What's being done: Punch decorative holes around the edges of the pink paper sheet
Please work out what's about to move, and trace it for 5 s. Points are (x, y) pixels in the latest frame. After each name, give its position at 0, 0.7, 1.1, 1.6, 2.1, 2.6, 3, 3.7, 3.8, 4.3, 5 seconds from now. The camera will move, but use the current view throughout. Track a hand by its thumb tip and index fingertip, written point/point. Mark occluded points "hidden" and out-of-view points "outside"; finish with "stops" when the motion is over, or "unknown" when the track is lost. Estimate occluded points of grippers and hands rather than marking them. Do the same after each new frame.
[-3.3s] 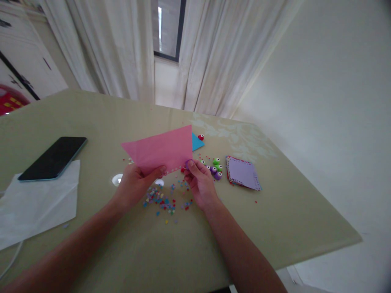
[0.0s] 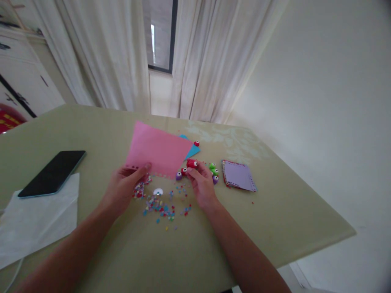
pink paper sheet: (158, 151) (157, 151) (156, 155) (159, 152) (160, 153) (154, 149) (145, 143) (124, 137) (121, 137) (126, 143) (148, 163)
red craft punch: (183, 172) (178, 172) (172, 179) (172, 181) (172, 183) (175, 178) (177, 185) (184, 169) stops
red craft punch: hidden hidden hidden hidden hidden hidden hidden hidden (153, 172) (171, 179) (183, 180)
left hand: (152, 165)/(148, 170) (154, 165)/(151, 172) (164, 172)/(160, 178) (166, 174)/(163, 179) (166, 175)/(164, 179) (160, 169)/(158, 174) (152, 165)/(151, 164) (140, 157)/(139, 159) (142, 158)/(142, 159) (150, 162)/(149, 165) (161, 171)/(160, 171)

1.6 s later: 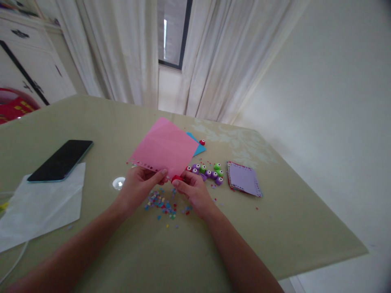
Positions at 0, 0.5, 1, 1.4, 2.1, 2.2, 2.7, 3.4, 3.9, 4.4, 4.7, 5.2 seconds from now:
pink paper sheet: (166, 148) (166, 149) (160, 144) (152, 137) (131, 130) (128, 130) (133, 136) (154, 158) (158, 161) (160, 164) (159, 164) (164, 163)
red craft punch: (176, 179) (176, 180) (180, 175) (180, 183) (189, 167) stops
red craft punch: hidden hidden hidden hidden hidden (157, 168) (175, 176) (187, 178) (186, 180) stops
left hand: (171, 171)/(167, 176) (171, 172)/(168, 176) (165, 165)/(162, 170) (157, 161)/(156, 160) (145, 151)/(145, 153) (147, 153)/(148, 154) (156, 158)/(154, 160) (166, 168)/(165, 167) (170, 172)/(170, 170) (172, 174)/(172, 174) (174, 177)/(175, 171) (171, 174)/(170, 169)
right hand: (171, 181)/(173, 181) (168, 183)/(171, 180) (174, 179)/(180, 172) (178, 185)/(173, 177) (154, 168)/(151, 163) (159, 170)/(155, 165) (171, 180)/(172, 169) (174, 174)/(172, 173) (171, 176)/(173, 178) (174, 178)/(175, 179) (174, 177)/(176, 180) (173, 180)/(174, 183)

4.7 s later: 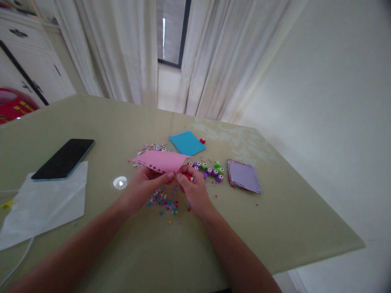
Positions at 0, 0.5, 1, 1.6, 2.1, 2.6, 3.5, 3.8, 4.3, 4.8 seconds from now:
red craft punch: (188, 177) (187, 179) (183, 175) (178, 169) (179, 168) (179, 169) stops
left hand: (176, 175)/(176, 169) (172, 171)/(172, 166) (169, 166)/(168, 168) (171, 166)/(168, 166) (171, 166)/(168, 168) (173, 169)/(171, 169) (176, 172)/(175, 169) (177, 172)/(176, 169) (177, 172)/(175, 171) (173, 169)/(171, 167)
right hand: (176, 175)/(177, 177) (175, 178)/(176, 180) (178, 176)/(173, 168) (180, 168)/(180, 160) (178, 169)/(181, 160) (180, 168)/(182, 162) (175, 170)/(175, 167) (175, 171)/(173, 168) (174, 171)/(173, 169) (176, 170)/(176, 164)

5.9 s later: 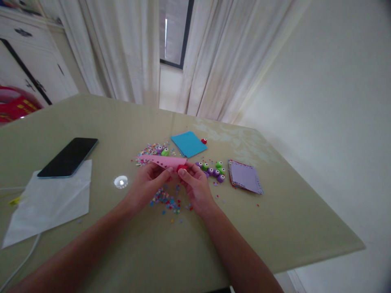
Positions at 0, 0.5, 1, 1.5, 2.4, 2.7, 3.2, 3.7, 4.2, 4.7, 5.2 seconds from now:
pink paper sheet: (164, 161) (161, 159) (161, 162) (163, 162) (159, 157) (161, 158) (162, 160) (152, 155) (134, 149) (138, 138) (130, 143)
red craft punch: (181, 169) (181, 171) (182, 172) (182, 172) (181, 172) (182, 173) (184, 173) (184, 168) (174, 182) (174, 178) (183, 175)
left hand: (177, 168)/(174, 167) (178, 170)/(177, 170) (178, 171)/(177, 171) (178, 171)/(178, 171) (177, 171)/(175, 165) (179, 173)/(177, 167) (179, 173)/(178, 168) (172, 165)/(168, 168) (158, 156)/(156, 164) (156, 153)/(155, 152) (148, 149)/(147, 158)
right hand: (180, 170)/(181, 163) (181, 167)/(181, 165) (181, 168)/(183, 164) (182, 168)/(184, 166) (181, 169)/(181, 166) (180, 171)/(180, 169) (178, 171)/(179, 171) (182, 169)/(182, 164) (171, 188)/(167, 177) (175, 183)/(170, 175) (192, 175)/(189, 173)

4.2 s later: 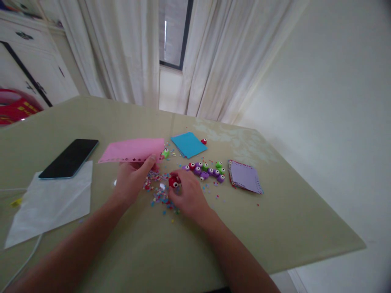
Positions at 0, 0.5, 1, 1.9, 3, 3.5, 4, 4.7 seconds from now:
pink paper sheet: (134, 150) (139, 138) (130, 143) (144, 131) (159, 140) (161, 145) (161, 144) (169, 147)
red craft punch: (174, 182) (175, 178) (183, 175) hidden hidden hidden hidden hidden
green craft punch: (166, 154) (166, 154) (166, 154) (178, 169) (182, 174) (185, 169) (184, 168) (183, 171)
left hand: (159, 156)/(157, 164) (156, 153)/(156, 153) (149, 149)/(148, 158) (156, 153)/(157, 151) (164, 157)/(161, 173) (172, 166)/(167, 178) (171, 167)/(167, 177) (174, 171)/(170, 180)
right hand: (171, 187)/(168, 177) (175, 183)/(171, 175) (192, 174)/(189, 173) (177, 174)/(175, 162) (183, 168)/(176, 166) (182, 170)/(181, 166) (183, 170)/(182, 165) (179, 172)/(178, 174)

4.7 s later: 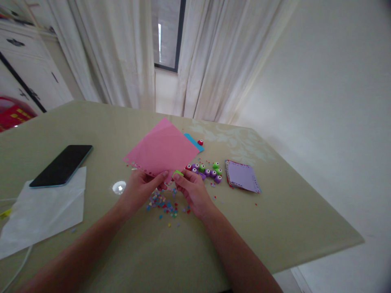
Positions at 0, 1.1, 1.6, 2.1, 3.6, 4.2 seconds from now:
pink paper sheet: (163, 150) (148, 143) (122, 133) (121, 133) (155, 150) (154, 161)
green craft punch: (178, 174) (182, 175) (170, 181) stops
purple craft punch: hidden hidden hidden (163, 157) (179, 173) (179, 173)
left hand: (169, 174)/(165, 184) (161, 166)/(158, 177) (142, 153)/(142, 165) (141, 151)/(144, 161) (168, 175)/(164, 185) (172, 182)/(169, 191)
right hand: (173, 176)/(173, 177) (178, 179)/(177, 168) (171, 181)/(165, 172) (161, 163)/(160, 156) (180, 166)/(180, 170) (182, 165)/(179, 175)

